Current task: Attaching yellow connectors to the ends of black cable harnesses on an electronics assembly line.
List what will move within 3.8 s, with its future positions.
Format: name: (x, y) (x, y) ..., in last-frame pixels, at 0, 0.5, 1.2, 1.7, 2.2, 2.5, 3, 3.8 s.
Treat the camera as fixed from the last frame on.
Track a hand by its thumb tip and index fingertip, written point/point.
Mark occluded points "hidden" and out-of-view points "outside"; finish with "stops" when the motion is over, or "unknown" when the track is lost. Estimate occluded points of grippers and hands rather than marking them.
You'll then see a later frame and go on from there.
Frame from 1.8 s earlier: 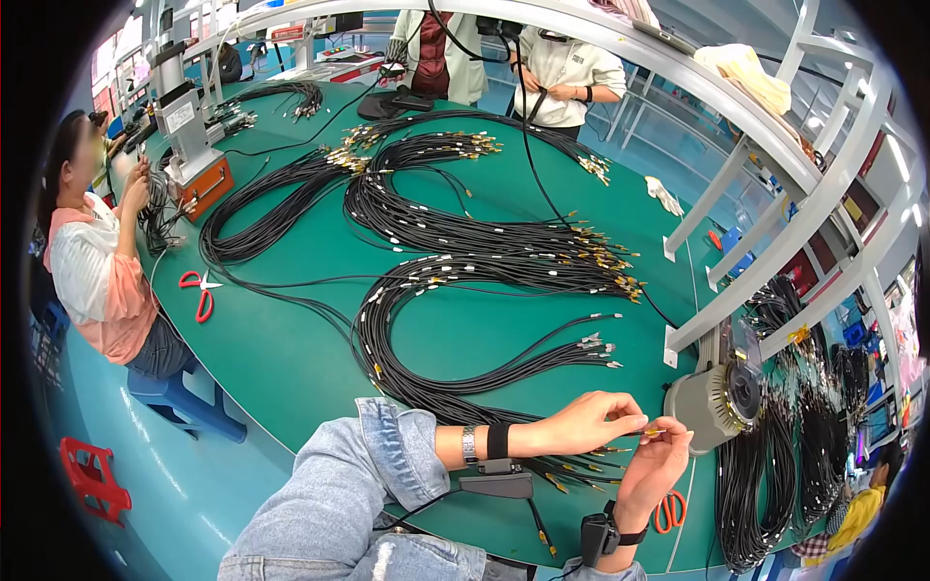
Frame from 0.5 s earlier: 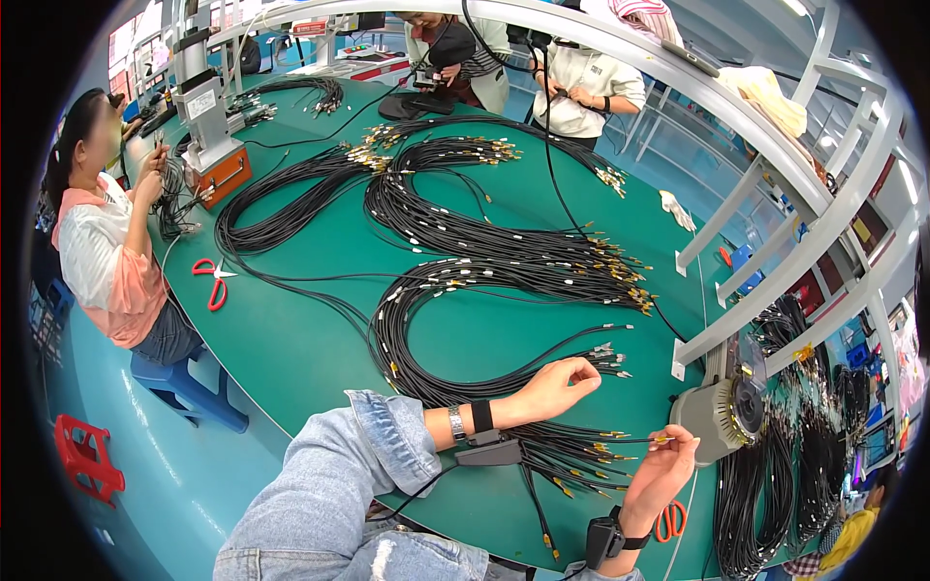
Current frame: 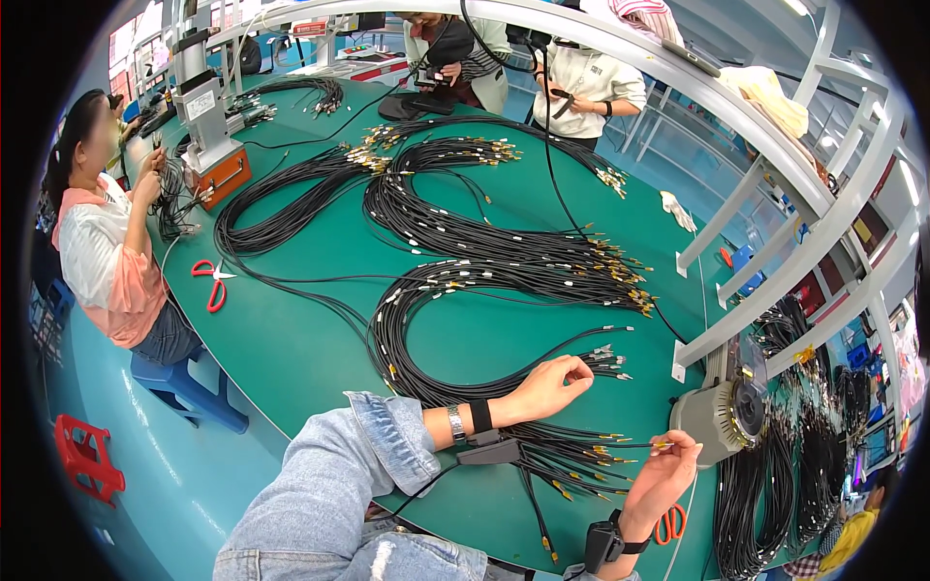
black cable with metal connector: (636, 446) (638, 446) (638, 495) stops
black cable with metal connector: hidden hidden hidden hidden (657, 331) (657, 355) (667, 400) (641, 434)
small yellow tape piece: hidden hidden hidden hidden hidden (757, 423) (698, 431) (701, 432)
left hand: (590, 382)/(584, 381) (582, 391)/(581, 380) (572, 367)/(577, 349) (575, 325)/(575, 316) (670, 341)/(666, 331) (664, 360)/(659, 356) (663, 403)/(668, 396) (605, 435)/(608, 429)
right hand: (704, 447)/(673, 438) (710, 451)/(681, 444) (780, 483)/(762, 473) (765, 451)/(760, 447) (762, 421)/(754, 428) (763, 421)/(758, 429) (694, 440)/(695, 441) (681, 437)/(696, 430)

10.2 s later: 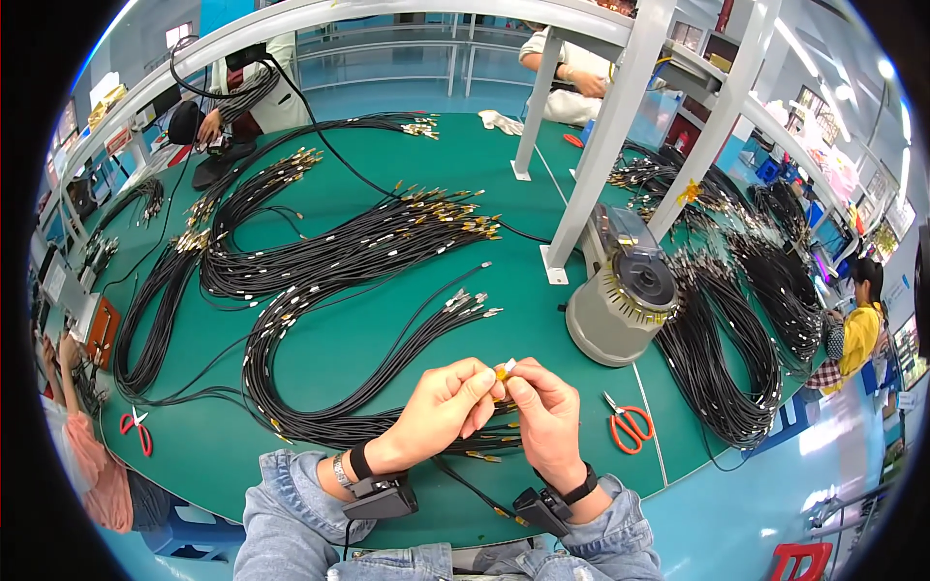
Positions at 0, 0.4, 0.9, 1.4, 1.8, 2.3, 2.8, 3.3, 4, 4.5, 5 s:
black cable with metal connector: (491, 381) (496, 389) (523, 398) (533, 403) (533, 403) (533, 403) hidden hidden hidden hidden hidden
black cable with metal connector: hidden hidden hidden hidden (427, 321) (437, 308) (514, 349) (503, 383) (508, 376) stops
small yellow tape piece: (501, 373) (505, 385) (540, 388) (548, 399) (548, 399) (548, 399) hidden hidden hidden hidden hidden
small yellow tape piece: hidden hidden hidden hidden (684, 273) (602, 357) (549, 370) (534, 373) (531, 384) (519, 379) (519, 379)
left hand: (490, 375)/(499, 399) (499, 387)/(499, 419) (512, 406)/(513, 392) (424, 343)/(421, 330) (419, 343)/(413, 333) (419, 325)/(411, 316) (513, 356)/(512, 343) (484, 398)/(481, 390) (505, 384)/(508, 377) stops
right hand: (509, 386)/(502, 373) (514, 395)/(504, 383) (637, 326)/(630, 320) (680, 287)/(679, 294) (688, 276)/(686, 282) (602, 358)/(601, 365) (543, 378)/(542, 379) (535, 381)/(531, 377) (523, 392)/(523, 387) stops

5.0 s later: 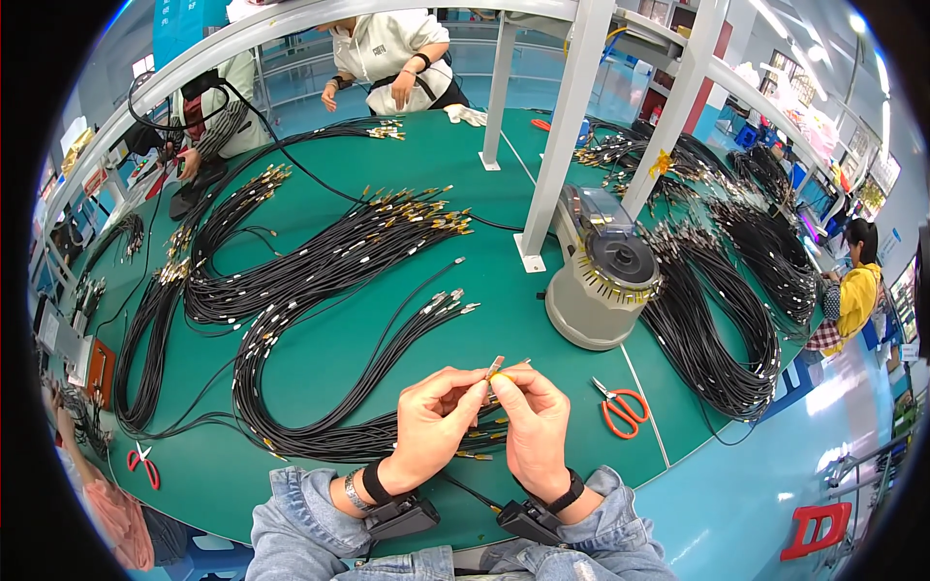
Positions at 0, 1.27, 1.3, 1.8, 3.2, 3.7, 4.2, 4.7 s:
left hand: (482, 388)/(489, 374) (483, 389)/(491, 373) (484, 389)/(490, 374) (480, 382)/(481, 387) (477, 380)/(475, 389) (475, 385)/(471, 376) (474, 388)/(483, 366) (473, 387)/(482, 368)

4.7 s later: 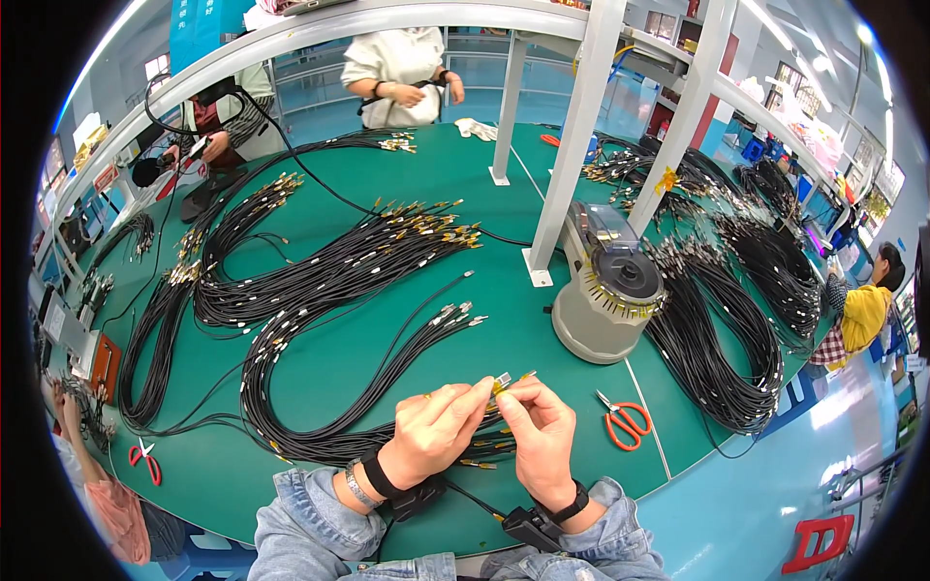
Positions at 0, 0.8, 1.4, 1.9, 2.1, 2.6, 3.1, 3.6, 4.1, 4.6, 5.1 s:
black cable with metal connector: (490, 391) (485, 396) (488, 400) (487, 412) (488, 409) (505, 416) (511, 406) (511, 406) (511, 406) hidden hidden
small yellow tape piece: (497, 388) (492, 393) (495, 397) (497, 408) (495, 406) (514, 410) (522, 398) (522, 398) (522, 398) hidden hidden
small yellow tape piece: hidden hidden hidden hidden hidden hidden hidden hidden hidden (641, 302) (541, 348)
U-shaped bundle of black cables: (278, 434) (278, 434) (278, 434) (278, 434) (278, 434) (278, 434) (278, 434) (278, 434) (278, 434) (267, 439) (263, 449)
left hand: (479, 397)/(489, 378) (480, 395)/(478, 392) (483, 399)/(484, 403) (486, 405)/(489, 427) (494, 411)/(495, 432) (507, 425)/(508, 436) (466, 382)/(456, 366) (424, 369)/(417, 338) (372, 436)/(359, 384) (295, 468)/(284, 435) (383, 397)/(377, 377)
right hand: (500, 402)/(501, 402) (497, 403)/(496, 399) (498, 401)/(502, 395) (498, 411)/(494, 405) (502, 405)/(501, 408) (538, 390)/(520, 408) (649, 342)/(628, 352) (684, 290)/(678, 294) (676, 285)/(674, 290) (652, 292)/(648, 299) (556, 348)/(553, 355)

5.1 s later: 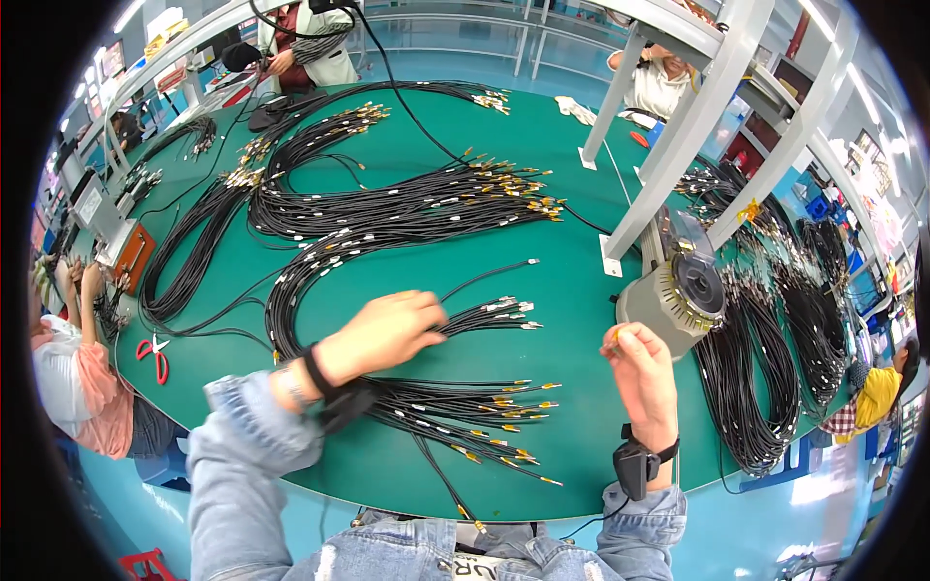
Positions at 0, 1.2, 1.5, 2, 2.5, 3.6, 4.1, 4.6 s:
black cable with metal connector: hidden (519, 367) (530, 371) (498, 372) (535, 375) (545, 361) stops
small yellow tape piece: (613, 334) (564, 340) (568, 340) (568, 337) (573, 339) (592, 334) stops
left hand: (438, 344)/(438, 323) (530, 375)/(526, 358) (526, 381)/(521, 366) (462, 382)/(456, 373) (535, 380)/(530, 372) (538, 368)/(535, 361) stops
right hand: (627, 338)/(622, 344) (547, 368)/(564, 337) (549, 369)/(570, 337) (545, 368)/(568, 334) (548, 371)/(573, 334) (579, 358)/(589, 331) (584, 352)/(593, 327) (587, 351)/(595, 327)

